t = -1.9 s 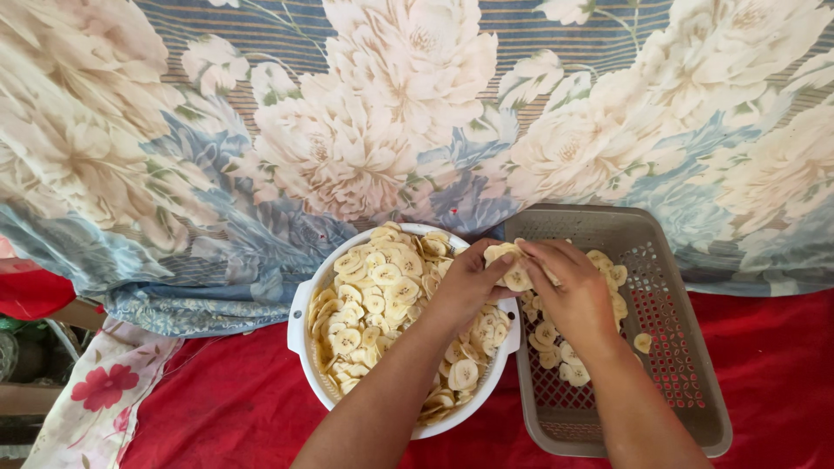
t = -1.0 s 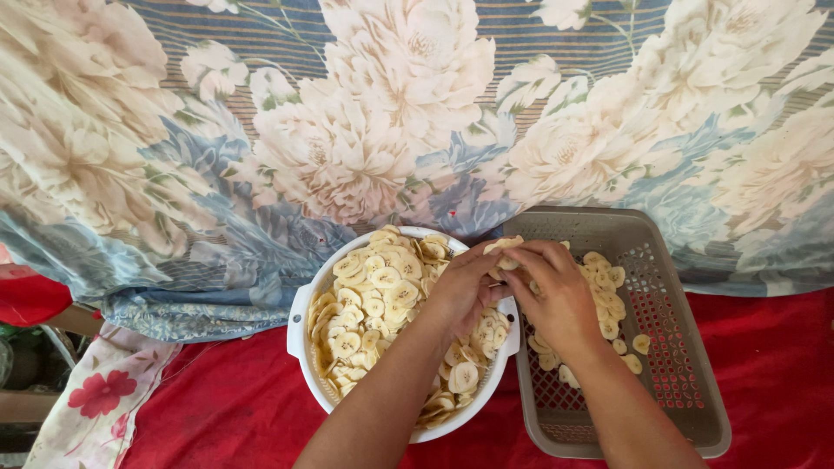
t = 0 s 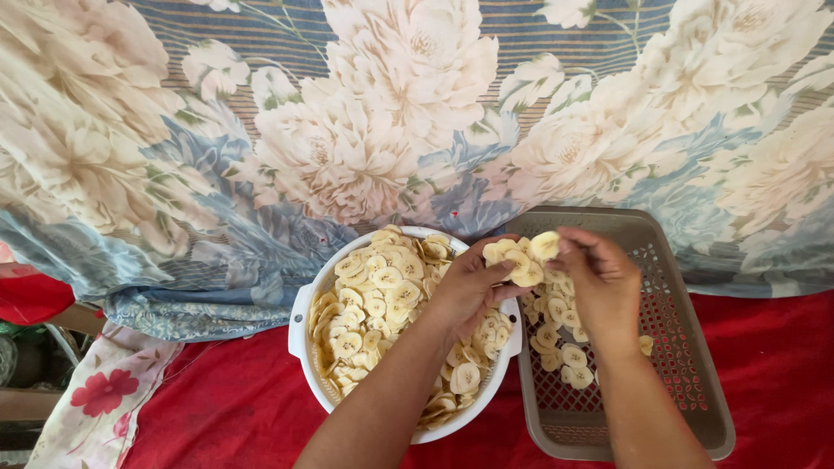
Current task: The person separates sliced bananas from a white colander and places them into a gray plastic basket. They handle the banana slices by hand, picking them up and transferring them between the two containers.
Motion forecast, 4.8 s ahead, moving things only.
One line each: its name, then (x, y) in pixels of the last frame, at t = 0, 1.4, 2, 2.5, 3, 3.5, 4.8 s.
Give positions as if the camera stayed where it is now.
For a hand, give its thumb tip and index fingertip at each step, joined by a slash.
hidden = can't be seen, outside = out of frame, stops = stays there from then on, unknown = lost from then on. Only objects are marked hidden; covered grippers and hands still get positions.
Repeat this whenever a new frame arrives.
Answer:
left hand: (511, 259)/(518, 240) (520, 270)/(523, 244) (515, 264)/(517, 244) (507, 254)/(516, 252) (511, 254)/(519, 262) (495, 255)/(516, 253) (509, 257)/(521, 259)
right hand: (564, 246)/(562, 232) (529, 260)/(534, 257) (606, 235)/(617, 222) (625, 236)/(637, 226) (527, 265)/(532, 239) (603, 235)/(611, 228) (538, 262)/(541, 256)

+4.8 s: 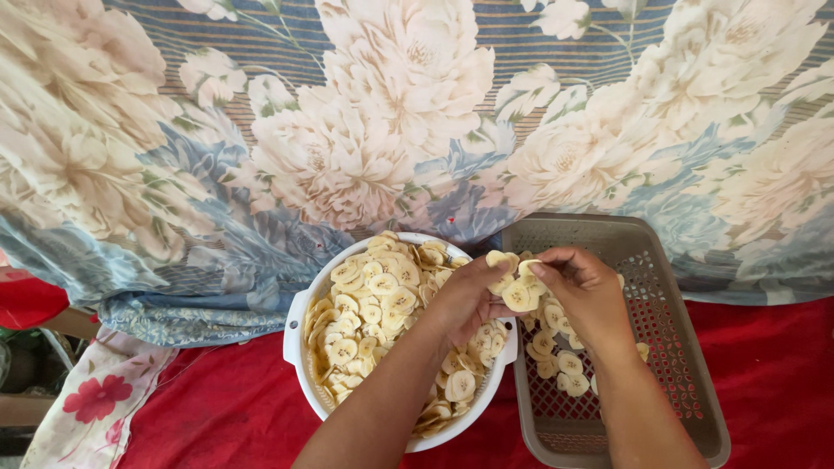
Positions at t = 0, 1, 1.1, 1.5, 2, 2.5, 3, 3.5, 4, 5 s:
first clump of banana slices: (516, 281) (510, 287) (513, 291) (513, 292) (511, 285) (513, 285) (504, 267) (497, 263) stops
left hand: (507, 263)/(520, 264) (517, 285)/(518, 276) (519, 288)/(519, 278) (519, 288)/(518, 278) (518, 285)/(519, 273) (517, 294)/(517, 269) (511, 283)/(506, 242) (512, 285)/(507, 244) (508, 281)/(503, 242) (508, 278)/(499, 243)
right hand: (536, 268)/(539, 262) (524, 276)/(524, 265) (531, 270)/(529, 264) (535, 277)/(535, 274) (598, 262)/(592, 248) (565, 260)/(563, 248) (560, 264)/(560, 246) (514, 286)/(517, 259) (521, 286)/(529, 275) (532, 272)/(531, 243)

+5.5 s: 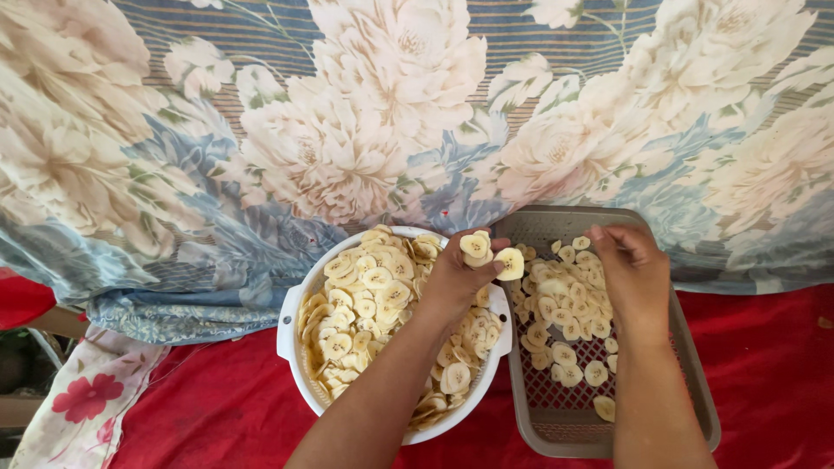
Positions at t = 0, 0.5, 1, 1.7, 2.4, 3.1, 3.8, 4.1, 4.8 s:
first clump of banana slices: (480, 250) (485, 252) (498, 258) (501, 266) (499, 267) (511, 289) (508, 273) (504, 267) (492, 255)
round banana slice: (508, 263) (552, 248) hidden hidden hidden hidden hidden hidden hidden
left hand: (500, 266)/(490, 233) (491, 269)/(496, 233) (487, 247)/(506, 235) (500, 254)/(514, 245) (489, 250)/(513, 241) (506, 283)/(527, 267) (516, 283)/(516, 273) (511, 276)/(512, 268) (478, 250)/(494, 230)
right hand: (594, 229)/(592, 227) (567, 249)/(564, 237) (509, 274)/(513, 252) (520, 265)/(515, 248) (565, 246)/(565, 229) (521, 287)/(519, 275) (558, 250)/(558, 243) (595, 237)/(605, 233) (590, 244)/(597, 234)

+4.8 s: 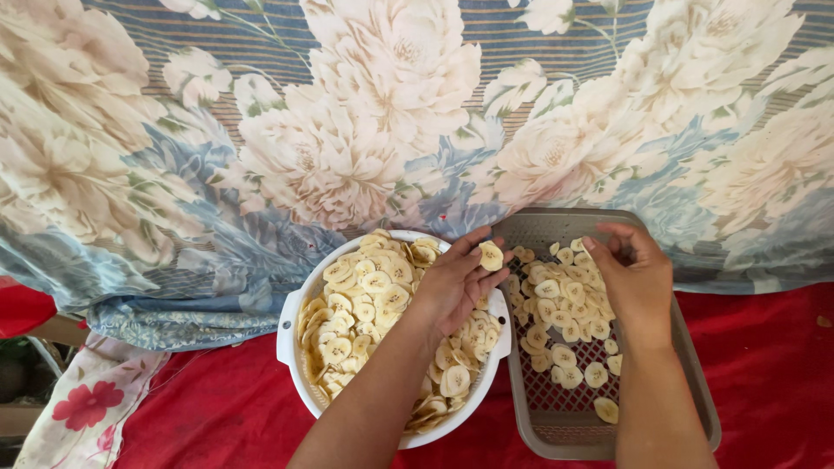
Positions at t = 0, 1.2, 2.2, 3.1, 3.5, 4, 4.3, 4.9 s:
first clump of banana slices: (490, 255) (510, 255) (503, 254) hidden hidden hidden hidden hidden
second clump of banana slices: hidden hidden hidden hidden hidden (366, 254) (376, 247) (429, 232)
left hand: (477, 251)/(492, 231) (509, 277)/(510, 233) (498, 269)/(501, 235) (492, 248)/(479, 220) (335, 298)/(359, 255) (328, 295)/(376, 245) (333, 284)/(381, 234) (419, 229)/(431, 215)
right hand: (588, 244)/(595, 233) (512, 270)/(516, 255) (514, 272)/(510, 251) (555, 244)/(550, 231) (615, 228)/(614, 220) (609, 232)/(607, 221) (600, 233)/(598, 223) (560, 247)/(561, 228)

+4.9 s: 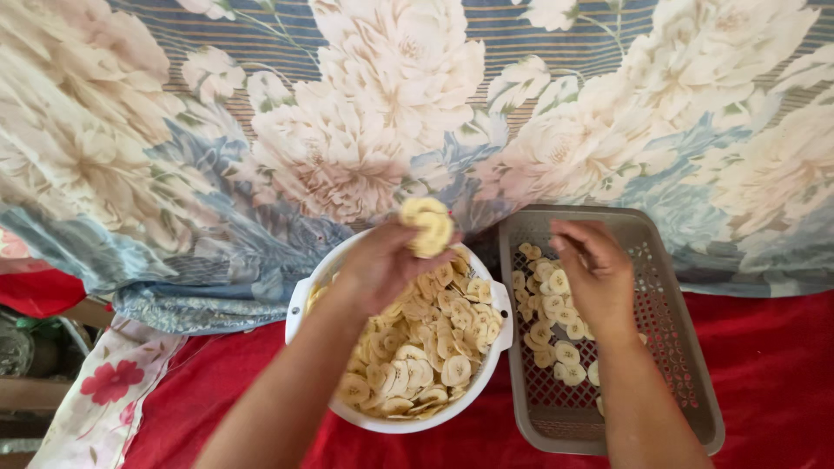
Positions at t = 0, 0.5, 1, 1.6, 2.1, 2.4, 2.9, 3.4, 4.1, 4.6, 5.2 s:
second clump of banana slices: (426, 225) (509, 251) (500, 247) (502, 243) (497, 248) (494, 251) (496, 252) (496, 251) (485, 249) (491, 250) (507, 271)
round banana slice: hidden hidden hidden hidden (569, 246) (601, 237) hidden hidden hidden hidden hidden
left hand: (416, 222)/(430, 209) (502, 249)/(520, 236) (486, 243)/(507, 235) (492, 244)/(511, 230) (491, 244)/(507, 231) (492, 248)/(502, 233) (507, 256)/(509, 243) (508, 254)/(507, 240) (503, 255)/(497, 237) (507, 255)/(502, 240) (503, 257)/(528, 256)
right hand: (555, 243)/(556, 224) (515, 267)/(521, 243) (552, 253)/(552, 242) (502, 268)/(514, 247) (570, 249)/(582, 231) (618, 238)/(625, 227) (518, 268)/(517, 248) (530, 267)/(528, 250) (572, 259)/(573, 246) (519, 277)/(516, 255) (521, 279)/(515, 253)

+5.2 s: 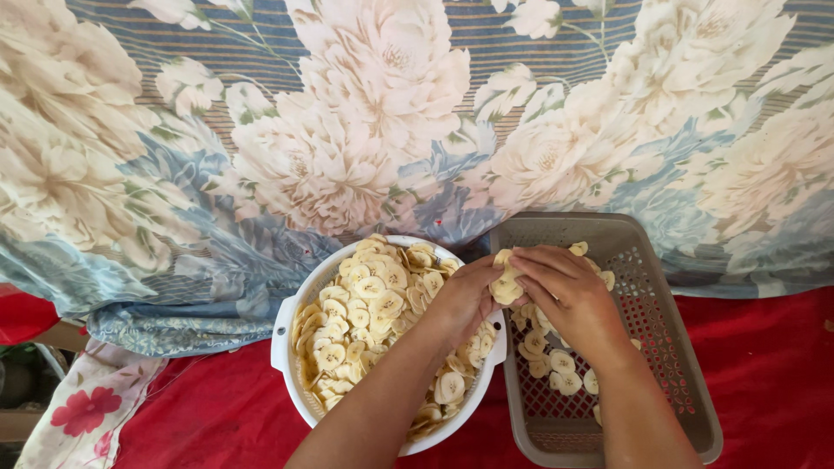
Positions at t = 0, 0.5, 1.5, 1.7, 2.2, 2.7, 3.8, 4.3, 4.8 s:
second clump of banana slices: (506, 278) (507, 280) (518, 297) (521, 288) (517, 296) (512, 277) (515, 276) (510, 266) (519, 286)
left hand: (501, 264)/(526, 261) (499, 262)/(523, 266) (518, 286)/(534, 284) (520, 295)/(534, 282) (518, 292)/(534, 280) (505, 285)/(520, 253) (513, 288)/(522, 250) (507, 274)/(507, 230) (520, 295)/(518, 239)
right hand: (521, 286)/(514, 259) (531, 281)/(519, 255) (535, 274)/(532, 266) (586, 249)/(577, 251) (528, 283)/(523, 271) (529, 288)/(523, 264) (527, 280)/(534, 253) (583, 253)/(588, 243) (567, 259)/(561, 250)

